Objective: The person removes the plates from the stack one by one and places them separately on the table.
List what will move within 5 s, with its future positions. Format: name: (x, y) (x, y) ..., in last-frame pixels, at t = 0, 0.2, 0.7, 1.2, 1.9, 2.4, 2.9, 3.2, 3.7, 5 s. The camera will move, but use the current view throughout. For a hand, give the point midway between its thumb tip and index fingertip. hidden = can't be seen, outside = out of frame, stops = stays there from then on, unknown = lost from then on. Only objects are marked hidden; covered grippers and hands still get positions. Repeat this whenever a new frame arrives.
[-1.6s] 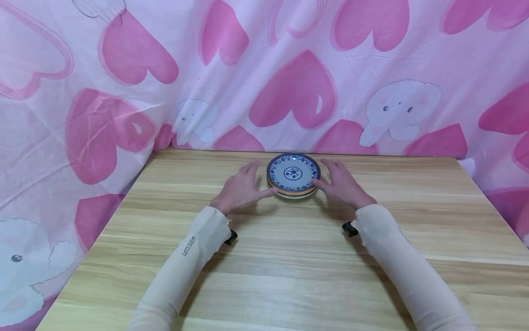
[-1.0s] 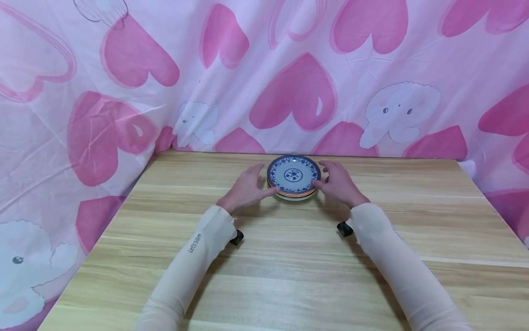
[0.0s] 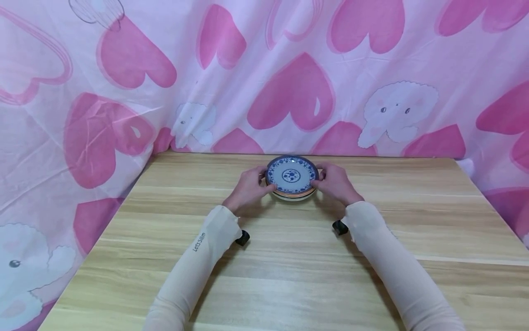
blue and white patterned plate: (292, 175) (291, 175) (288, 175) (286, 175) (279, 173) (278, 174) (274, 176) (272, 175) (257, 176) (239, 173)
left hand: (274, 177) (274, 177) (272, 176) (271, 176) (264, 174) (262, 177) (258, 178) (255, 177) (240, 178) (220, 178)

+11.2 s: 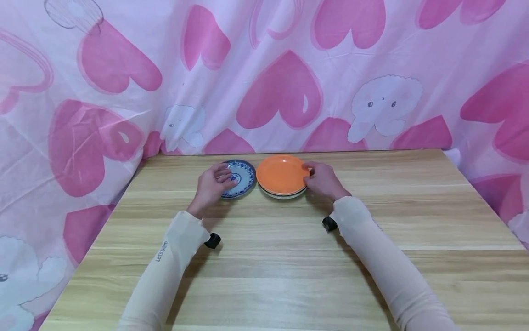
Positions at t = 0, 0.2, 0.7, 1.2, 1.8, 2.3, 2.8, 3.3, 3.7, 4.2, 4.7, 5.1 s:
orange plate: (283, 174) (283, 174) (283, 174) (283, 174) (283, 174) (284, 174) (286, 174) (288, 174) (288, 173) (289, 173) (292, 169) (295, 169)
left hand: (233, 173) (239, 175) (251, 177) (259, 178) (260, 179) stops
right hand: (304, 173) (304, 173) (304, 173) (304, 173) (304, 172) (305, 171) (308, 171) (310, 170) (311, 171) (313, 170) (316, 167) (319, 166)

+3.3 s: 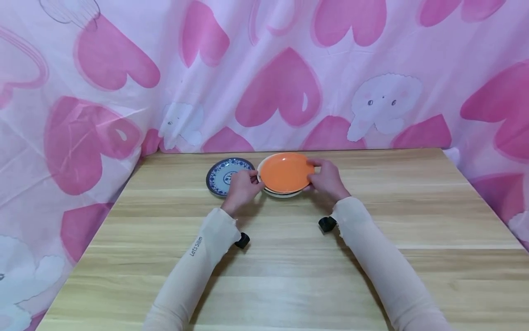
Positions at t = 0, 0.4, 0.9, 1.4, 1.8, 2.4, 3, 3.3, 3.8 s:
orange plate: (287, 173) (287, 172) (288, 172) (291, 168) (295, 167) (301, 165) (308, 164) (314, 166) (327, 166)
right hand: (309, 169) (311, 169) (312, 168) (315, 165) (319, 164) (326, 162) (333, 162) (338, 164) (351, 165)

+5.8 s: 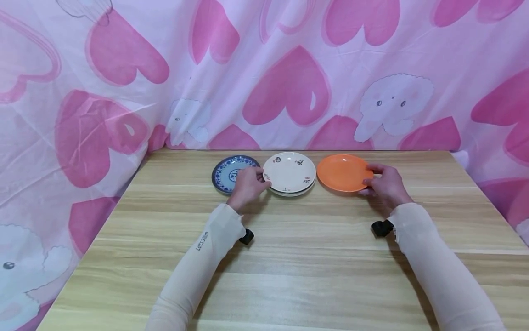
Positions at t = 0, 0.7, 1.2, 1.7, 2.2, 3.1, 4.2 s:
right hand: (368, 175) (367, 176) (367, 176) (368, 177) (365, 169) (326, 170) (313, 174)

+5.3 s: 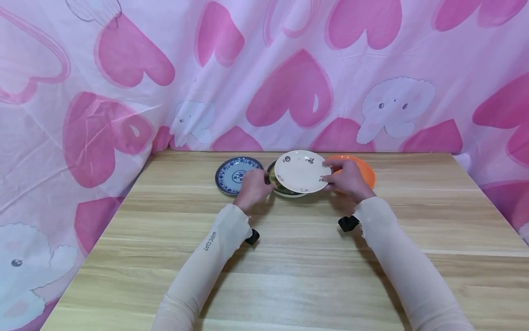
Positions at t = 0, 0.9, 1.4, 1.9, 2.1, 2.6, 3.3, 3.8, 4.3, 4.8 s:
white plate with small motifs: (303, 172) (314, 179) (324, 188) (336, 198) (339, 200) (347, 206) (355, 217) (357, 222) (358, 225) (360, 225)
right hand: (324, 173) (337, 177) (346, 184) (358, 193) (361, 195) (368, 200) (374, 208) (375, 213) stops

